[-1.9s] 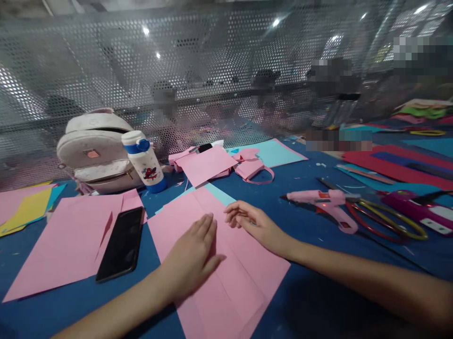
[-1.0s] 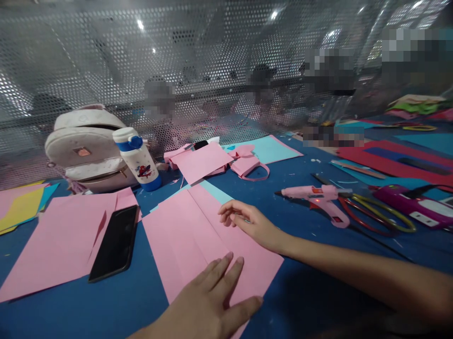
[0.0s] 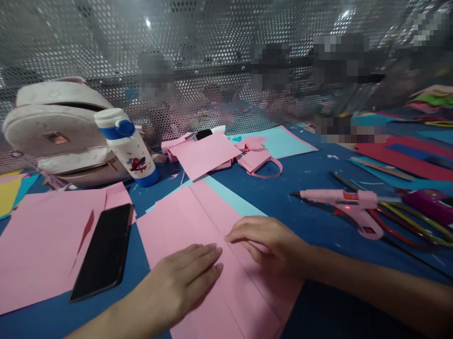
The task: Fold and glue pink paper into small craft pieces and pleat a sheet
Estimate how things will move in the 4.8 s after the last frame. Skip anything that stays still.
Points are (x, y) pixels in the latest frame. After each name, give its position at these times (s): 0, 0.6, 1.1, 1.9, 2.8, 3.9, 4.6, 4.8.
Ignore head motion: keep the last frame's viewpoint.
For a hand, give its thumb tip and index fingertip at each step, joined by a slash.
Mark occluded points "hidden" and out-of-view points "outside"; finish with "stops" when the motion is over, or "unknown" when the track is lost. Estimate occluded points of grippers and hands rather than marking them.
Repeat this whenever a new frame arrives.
pink pleated paper sheet: (221, 247) (216, 238) (218, 244) (217, 247) (218, 249) (207, 241) stops
left hand: (207, 280)/(224, 264) (203, 289)/(222, 271) (202, 280)/(223, 266) (204, 298)/(219, 289) (207, 313)/(226, 304) (195, 301)/(212, 282) (207, 319)/(225, 280) (204, 311)/(224, 280)
right hand: (245, 243)/(227, 243) (244, 245)/(225, 242) (246, 250)/(229, 256) (240, 266)/(259, 273) outside/(266, 328) (245, 309)/(247, 289) (241, 284)/(235, 270) (243, 243)/(222, 229)

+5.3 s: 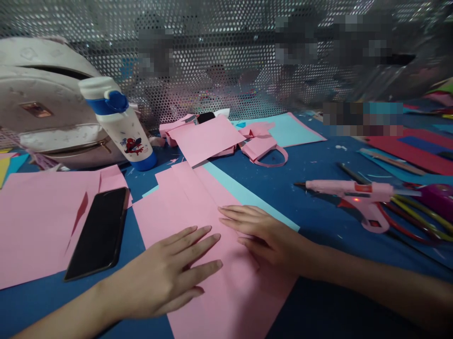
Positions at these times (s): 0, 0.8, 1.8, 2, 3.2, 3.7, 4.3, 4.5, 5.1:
left hand: (199, 291)/(222, 263) (201, 292)/(224, 257) (197, 281)/(229, 269) unknown
right hand: (238, 237)/(215, 221) (240, 274)/(244, 274) (242, 278)/(243, 283) (242, 278)/(242, 282) (238, 233)/(220, 220) (237, 237)/(216, 216) (269, 260)/(243, 249) (288, 283)/(258, 266) (246, 259)/(223, 219)

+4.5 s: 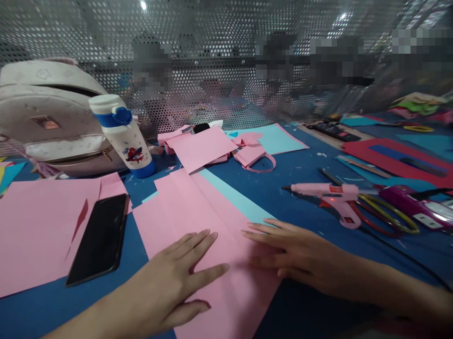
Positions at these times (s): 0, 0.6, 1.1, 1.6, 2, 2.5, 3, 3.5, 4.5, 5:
left hand: (203, 303)/(230, 266) (204, 306)/(226, 268) (204, 307)/(226, 269) (204, 309)/(226, 269) (205, 310)/(226, 269) (206, 311)/(226, 269) (205, 312)/(225, 270) (205, 312)/(226, 272) (206, 310)/(226, 268) (203, 318)/(221, 266)
right hand: (276, 275)/(251, 262) (240, 256)/(218, 220) (222, 229)/(205, 210) (203, 208)/(190, 192) (194, 195)/(184, 184) (183, 186)/(176, 177) (192, 201)/(183, 185) (238, 275)/(216, 241) (198, 199)/(187, 186) (186, 181)/(178, 171)

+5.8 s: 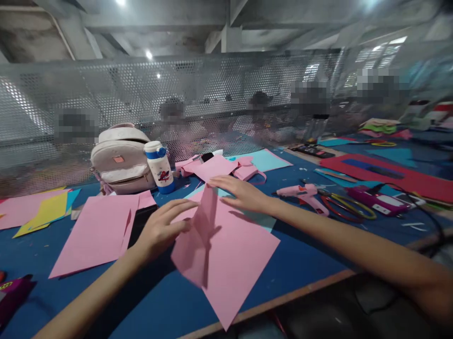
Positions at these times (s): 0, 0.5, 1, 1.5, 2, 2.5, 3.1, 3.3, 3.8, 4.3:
pink pleated paper sheet: (198, 235) (205, 228) (211, 221) (217, 231) (217, 232) (210, 218) (208, 229) (208, 232) (214, 230) (231, 218)
left hand: (188, 220)/(190, 229) (182, 209)/(192, 205) (196, 225)/(195, 229) (194, 246)/(203, 236) (197, 245)/(207, 239) (190, 219)/(196, 222) (172, 240)/(174, 238) (162, 251)/(167, 245) (151, 259)/(159, 248) (218, 222)/(206, 238)
right hand: (220, 198)/(206, 184) (229, 208)/(227, 205) (231, 214)/(228, 215) (233, 250)/(215, 226) (232, 251)/(215, 234) (222, 213)/(217, 216) (238, 214)/(233, 219) (251, 214)/(244, 219) (271, 206)/(263, 211) (247, 152)/(246, 157)

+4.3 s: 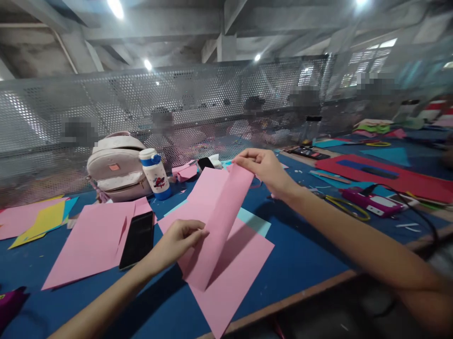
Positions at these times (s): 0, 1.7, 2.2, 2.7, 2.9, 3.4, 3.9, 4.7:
pink pleated paper sheet: (221, 224) (220, 241) (218, 241) (216, 241) (215, 240) (206, 222) (199, 215) (187, 201)
left hand: (209, 229)/(197, 245) (218, 232)/(200, 248) (218, 234)/(198, 248) (217, 232)/(198, 248) (217, 233)/(197, 247) (203, 218)/(192, 236) (195, 212)/(189, 232) (184, 203)/(188, 206)
right hand: (234, 158)/(235, 163) (219, 189)/(221, 196) (226, 181)/(226, 185) (229, 179)/(231, 182) (230, 177)/(232, 182) (207, 212)/(216, 219) (203, 229)/(216, 236) (204, 224)/(212, 227)

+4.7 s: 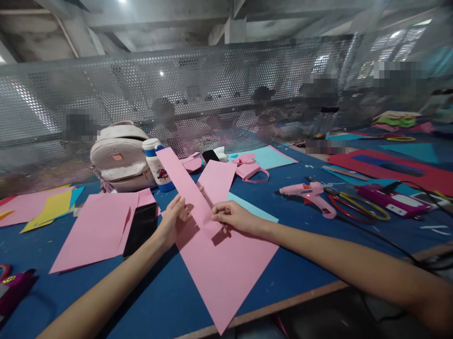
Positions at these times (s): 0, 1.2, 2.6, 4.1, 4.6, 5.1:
pink pleated paper sheet: (191, 193) (198, 198) (203, 195) (201, 187) (194, 146) (209, 231)
right hand: (209, 218)/(216, 221) (212, 205)/(205, 201) (224, 191)/(217, 192) (223, 187)/(221, 192) (227, 206)/(217, 198) (247, 233)/(239, 239)

